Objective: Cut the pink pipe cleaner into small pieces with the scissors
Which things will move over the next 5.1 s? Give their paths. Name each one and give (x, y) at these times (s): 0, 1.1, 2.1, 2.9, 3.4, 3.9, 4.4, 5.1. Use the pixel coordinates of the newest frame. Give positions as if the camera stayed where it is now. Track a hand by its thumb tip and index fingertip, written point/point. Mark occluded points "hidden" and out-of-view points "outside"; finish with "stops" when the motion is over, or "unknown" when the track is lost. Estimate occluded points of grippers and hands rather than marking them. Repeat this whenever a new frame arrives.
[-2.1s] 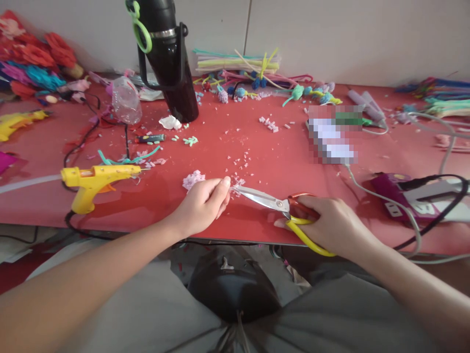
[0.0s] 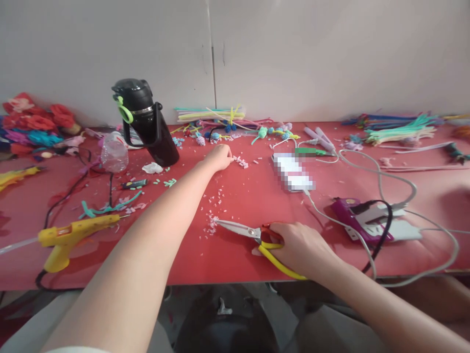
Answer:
yellow and red handled scissors: (257, 234) (237, 214) (232, 214) (234, 230) (234, 225) (229, 199) (238, 180) (233, 189)
short pink pipe cleaner piece: hidden (219, 237) (216, 226) (226, 238) (225, 239) (218, 215) (220, 195) (220, 202)
left hand: (233, 159)/(231, 161) (219, 234)/(214, 238) (216, 226)/(210, 228) (224, 235)/(219, 233) (225, 240)/(220, 237) (218, 215)/(216, 220) (214, 197)/(216, 199) (220, 204)/(218, 209)
right hand: (254, 246)/(278, 246) (216, 250)/(239, 242) (223, 231)/(245, 235) (220, 251)/(238, 237) (219, 249)/(241, 238) (213, 222)/(232, 217) (221, 199)/(237, 197) (216, 205)/(233, 202)

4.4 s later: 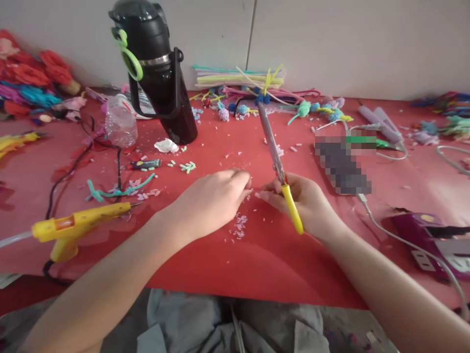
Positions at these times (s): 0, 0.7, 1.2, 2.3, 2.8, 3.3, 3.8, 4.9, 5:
yellow and red handled scissors: (281, 175) (276, 187) (283, 185) (277, 189) stops
short pink pipe cleaner piece: (253, 191) (254, 201) (217, 162) (229, 168) stops
left hand: (246, 193)/(246, 195) (253, 203)/(249, 209) (217, 157)/(210, 176) (226, 164)/(219, 179) (226, 163)/(218, 178) (226, 164)/(219, 179) (224, 163)/(219, 178) stops
right hand: (258, 199)/(274, 195) (253, 207)/(271, 203) (271, 204)/(302, 201) (267, 206)/(302, 202) stops

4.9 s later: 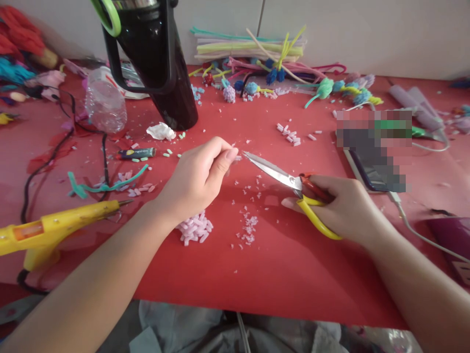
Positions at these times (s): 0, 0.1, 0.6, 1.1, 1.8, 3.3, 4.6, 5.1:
left hand: (236, 152)/(228, 167) (236, 153)/(229, 167) (236, 154)/(230, 168) (235, 152)/(228, 169) (237, 148)/(223, 176) (236, 149)/(221, 179) (234, 154)/(229, 166) (235, 156)/(228, 168)

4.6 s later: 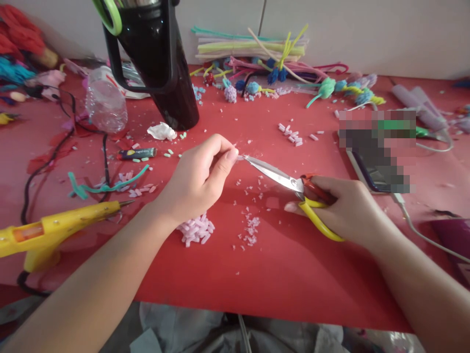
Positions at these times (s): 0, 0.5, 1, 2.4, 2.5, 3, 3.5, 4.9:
left hand: (236, 154)/(230, 166) (237, 157)/(230, 169) (238, 156)/(230, 171) (235, 152)/(228, 172) (235, 150)/(228, 171) (237, 151)/(224, 175) (238, 151)/(226, 176) (216, 172)/(209, 178)

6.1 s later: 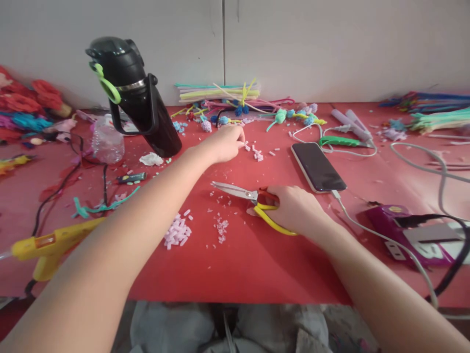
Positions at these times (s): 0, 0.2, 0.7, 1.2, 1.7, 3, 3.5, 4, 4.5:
yellow and red handled scissors: (254, 196) (259, 190) (257, 175) (258, 179) (263, 178) (263, 188) (259, 193) stops
short pink pipe cleaner piece: (245, 144) (217, 145) (235, 200) (238, 201) (237, 199) (210, 185) (204, 175) (209, 177) (209, 175)
left hand: (241, 145)/(241, 146) (212, 147)/(213, 150) (223, 199)/(230, 204) (231, 199)/(234, 204) (235, 198)/(233, 201) (209, 182)/(206, 188) (198, 174)/(197, 181) (203, 175)/(202, 181) (204, 175)/(202, 182)
right hand: (252, 209)/(274, 207) (255, 205)/(277, 204) (240, 198)/(257, 201) (236, 203)/(256, 200) (239, 200)/(260, 199) (246, 204)/(278, 204) (249, 214)/(280, 208) stops

